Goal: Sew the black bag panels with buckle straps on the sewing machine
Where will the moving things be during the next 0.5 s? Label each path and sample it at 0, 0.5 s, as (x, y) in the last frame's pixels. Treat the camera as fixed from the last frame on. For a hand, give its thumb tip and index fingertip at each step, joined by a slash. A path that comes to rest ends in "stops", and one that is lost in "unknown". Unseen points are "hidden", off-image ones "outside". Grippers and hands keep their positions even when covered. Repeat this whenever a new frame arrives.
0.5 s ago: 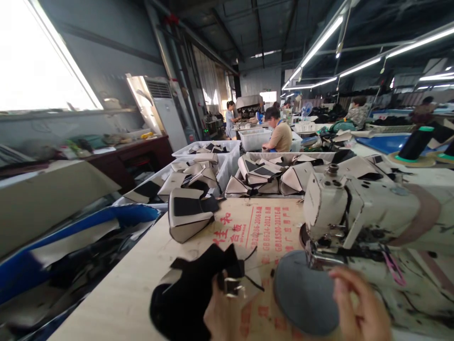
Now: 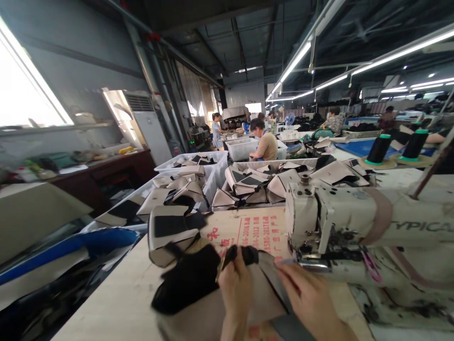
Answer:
black and beige bag panel with buckle straps: (213, 298) (264, 278)
left hand: (242, 253)/(245, 252) (262, 243)/(259, 257)
right hand: (284, 277)/(280, 272) (301, 276)/(298, 269)

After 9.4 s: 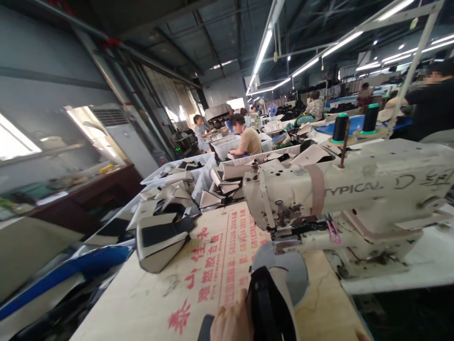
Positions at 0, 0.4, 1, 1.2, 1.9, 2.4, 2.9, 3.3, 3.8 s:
black and beige bag panel with buckle straps: hidden (268, 325) (263, 323) (262, 318) (266, 307) (263, 309) (257, 304) (254, 317) (254, 331)

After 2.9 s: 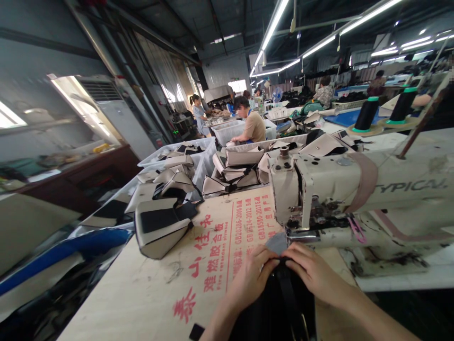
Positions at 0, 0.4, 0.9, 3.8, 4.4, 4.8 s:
black and beige bag panel with buckle straps: (278, 305) (275, 319) (273, 333) (242, 259) (262, 327) (261, 332)
left hand: (277, 260)/(284, 262) (279, 264)/(282, 269) (262, 288)/(275, 261) (272, 230)/(277, 220) (259, 284)/(275, 266) (262, 296)/(266, 306)

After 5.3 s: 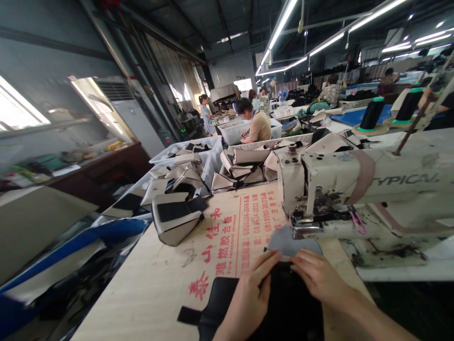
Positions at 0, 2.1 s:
black and beige bag panel with buckle straps: (273, 305) (255, 243)
right hand: (294, 268)/(289, 269) (289, 225)/(283, 225)

